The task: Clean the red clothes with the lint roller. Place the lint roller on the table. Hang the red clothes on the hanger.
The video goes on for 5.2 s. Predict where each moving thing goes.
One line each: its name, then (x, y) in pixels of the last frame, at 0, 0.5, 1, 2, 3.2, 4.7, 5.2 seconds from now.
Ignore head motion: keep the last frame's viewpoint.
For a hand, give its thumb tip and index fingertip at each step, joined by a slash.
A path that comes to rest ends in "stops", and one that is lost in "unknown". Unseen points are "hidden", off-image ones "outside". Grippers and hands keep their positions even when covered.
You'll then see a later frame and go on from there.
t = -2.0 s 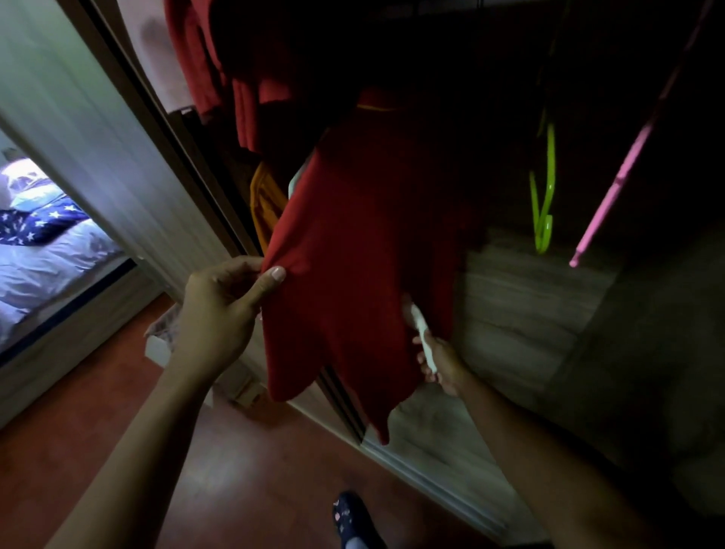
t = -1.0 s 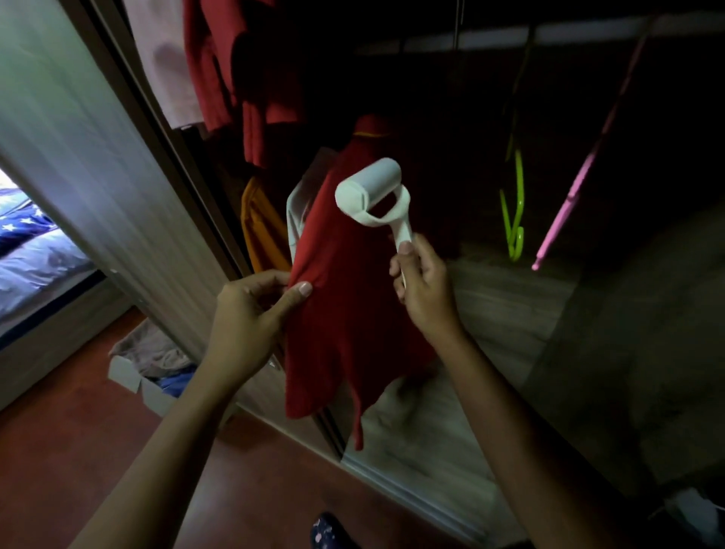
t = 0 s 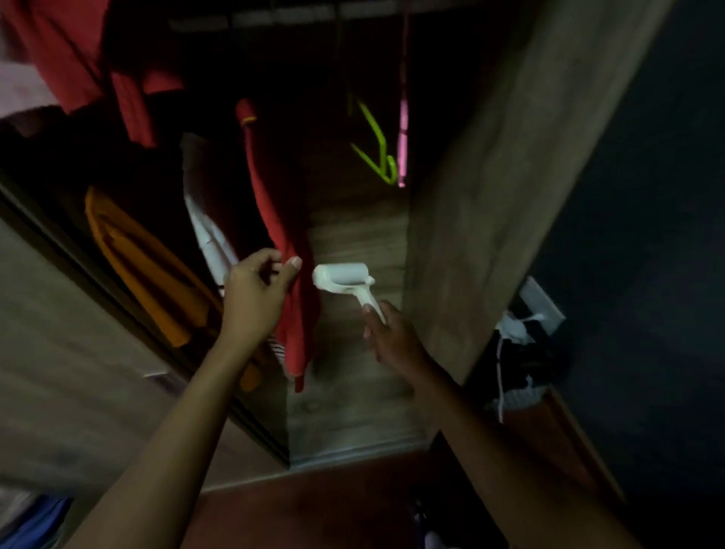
white lint roller: (349, 283) (649, 393) outside outside hidden hidden hidden
red shirt with yellow collar trim: (283, 232) (186, 38) stops
left hand: (295, 258)/(292, 266) (606, 362)/(597, 360) outside outside (480, 129)/(458, 42) outside outside
right hand: (366, 305)/(362, 319) (658, 436)/(640, 446) outside outside (580, 114)/(585, 85) outside outside

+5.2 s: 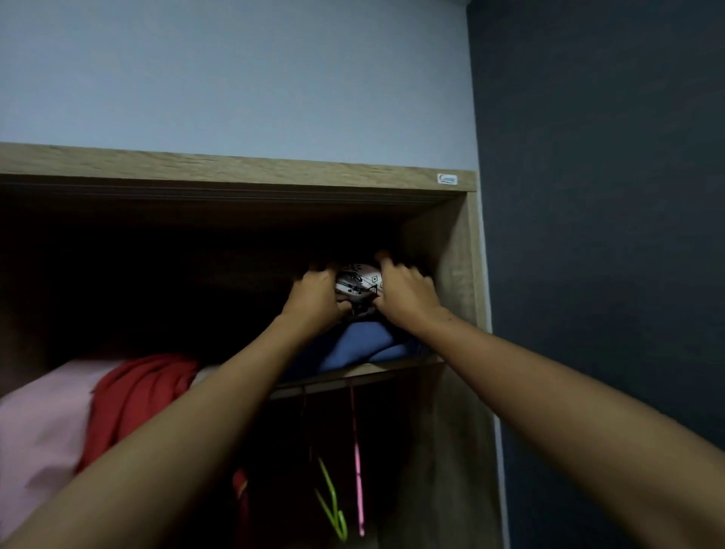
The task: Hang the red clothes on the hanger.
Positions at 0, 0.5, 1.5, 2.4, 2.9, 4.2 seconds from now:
black-and-white patterned garment: (358, 285) (342, 304) (371, 307) stops
red polo shirt with white trim and deer emblem: (136, 396) (136, 396) (160, 446) (134, 541) outside outside
left hand: (352, 304)/(338, 273) (343, 317)/(328, 301) (207, 418)/(196, 405) (150, 388)/(153, 381) (193, 481)/(214, 427) (148, 452)/(141, 451)
right hand: (374, 299)/(382, 263) (351, 304)/(358, 291) (213, 314)/(252, 305) (165, 447)/(151, 419) (187, 399)/(219, 379) (231, 500)/(239, 526)

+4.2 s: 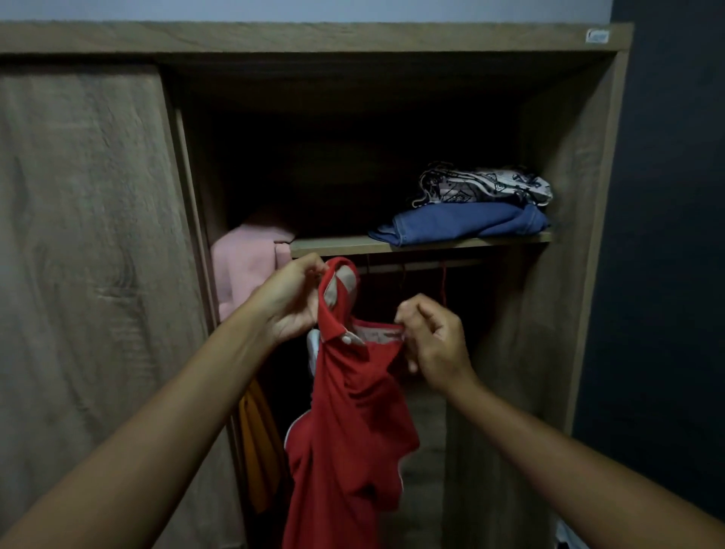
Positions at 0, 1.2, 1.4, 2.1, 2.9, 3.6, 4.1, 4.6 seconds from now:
red polo shirt with white trim and deer emblem: (349, 430) (429, 446) (422, 452) (360, 438) (395, 515) (469, 542) outside outside
lime green plastic hanger: (434, 333) (434, 333) (434, 333) (428, 347) (481, 383) (565, 381) outside (666, 368)
left hand: (331, 275)/(332, 271) (380, 381)/(378, 390) (366, 360)/(383, 366) (359, 321)/(363, 341) (389, 350)/(393, 364) (452, 334)/(442, 351) (611, 305)/(646, 328) (437, 369)/(467, 354)
right hand: (399, 303)/(399, 325) (414, 324)/(418, 321) (426, 340)/(429, 335) (412, 321)/(421, 321) (464, 408)/(483, 404) (606, 399)/(597, 439) outside outside

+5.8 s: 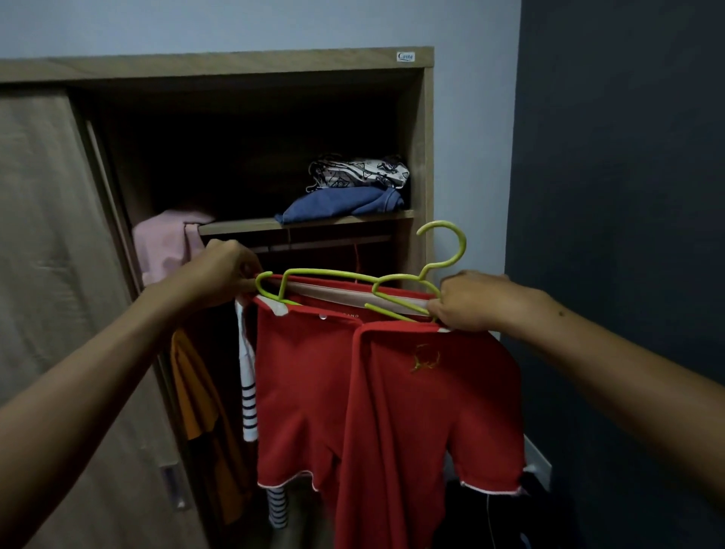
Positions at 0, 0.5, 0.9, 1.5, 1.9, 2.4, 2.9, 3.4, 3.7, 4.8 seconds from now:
red shirt with yellow collar trim: (291, 348) (291, 348) (291, 348) (291, 348) (291, 348) (291, 348) (291, 348) (291, 348) (282, 372) (272, 359)
red polo shirt with white trim and deer emblem: (385, 408) (367, 399) (378, 416) (378, 435) (369, 455) (372, 447) (377, 431) (424, 422) (378, 391) (316, 352)
lime green plastic hanger: (387, 294) (390, 290) (399, 299) (385, 351) (374, 339) (373, 321) (350, 313) (360, 341) (322, 315) (303, 258)
left hand: (260, 283)/(258, 281) (266, 288)/(258, 282) (257, 271)/(264, 281) (305, 276)/(305, 291) (327, 302)/(296, 314) (341, 305)/(313, 295) (323, 299)/(321, 312) (287, 297)/(278, 315) (285, 290)/(273, 303) (272, 300)/(259, 300)
right hand: (426, 300)/(449, 312) (413, 294)/(397, 285) (491, 202)/(460, 227) (367, 283)/(395, 297) (345, 249)/(369, 266) (342, 220)/(354, 235) (410, 294)/(416, 321) (388, 311)/(404, 337) (348, 310)/(345, 323) (297, 291)/(300, 290)

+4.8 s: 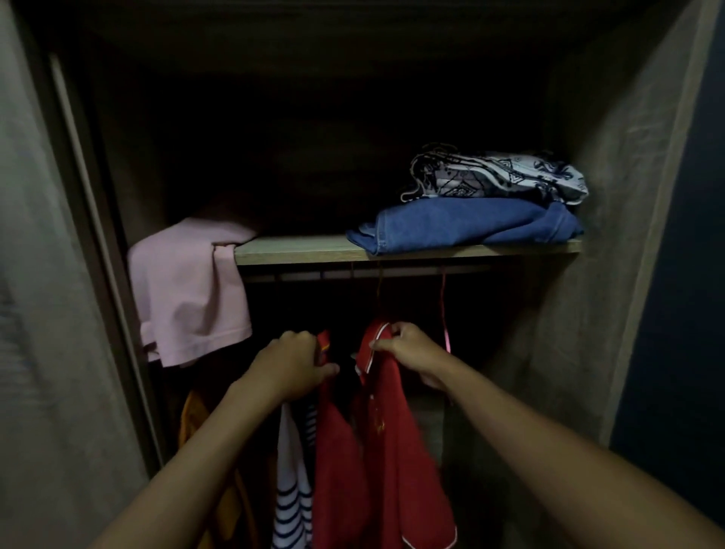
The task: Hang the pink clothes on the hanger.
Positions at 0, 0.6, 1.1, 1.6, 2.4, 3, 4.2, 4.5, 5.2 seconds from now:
red shirt with yellow collar trim: (336, 464) (318, 491) stops
red polo shirt with white trim and deer emblem: (402, 453) (372, 478) stops
lime green plastic hanger: (379, 297) (376, 282) hidden hidden hidden hidden hidden hidden hidden
pink polo shirt: (190, 289) (206, 291) (198, 337) (195, 443) (226, 471) (175, 538) (400, 509) (408, 477) outside
pink plastic hanger: (445, 328) (445, 328) (445, 328) (445, 328) (445, 328) (445, 328) (445, 328) (440, 355) (471, 409)
left hand: (338, 367)/(317, 362) (252, 220)/(204, 208) (233, 246)/(215, 235) (239, 410)/(252, 344) (214, 316)/(230, 302) (201, 366)/(244, 327) (379, 326)/(383, 363) (366, 322)/(370, 353) (369, 353)/(371, 391)
right hand: (369, 347)/(372, 343) (356, 300)/(355, 313) (309, 216)/(306, 249) (270, 258)/(275, 241) (313, 330)/(315, 334) (305, 279)/(274, 270) (453, 351)/(461, 352) (429, 341)/(442, 343) (459, 429)/(473, 429)

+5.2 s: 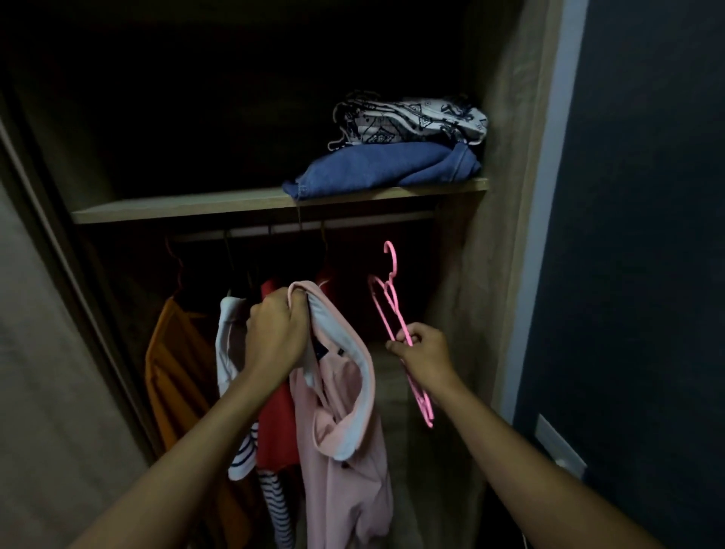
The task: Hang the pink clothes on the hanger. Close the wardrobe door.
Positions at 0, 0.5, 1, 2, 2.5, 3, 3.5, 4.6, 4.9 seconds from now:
red polo shirt with white trim and deer emblem: (326, 283) (326, 283) (326, 283) (326, 283) (326, 283) (326, 283) (326, 283) (343, 384) (356, 386)
pink polo shirt: (342, 436) (302, 542) outside outside outside outside (376, 514) (402, 369) (407, 368)
pink plastic hanger: (399, 331) hidden hidden hidden hidden hidden hidden (451, 209) (464, 213)
left hand: (294, 282)/(299, 315) (283, 310)/(284, 350) (266, 252)/(261, 311) (173, 285)/(185, 330) (203, 315)/(186, 364) (256, 400)/(222, 408) (318, 348)/(295, 367) (340, 302)/(323, 302) (351, 301)/(332, 299)
right hand: (388, 348)/(397, 345) (462, 373)/(436, 402) (390, 275)/(365, 305) (363, 317)/(373, 314) (273, 278)/(288, 284) (287, 289)/(299, 276) (426, 318)/(466, 365) (407, 259)/(411, 277) (409, 262)/(406, 279)

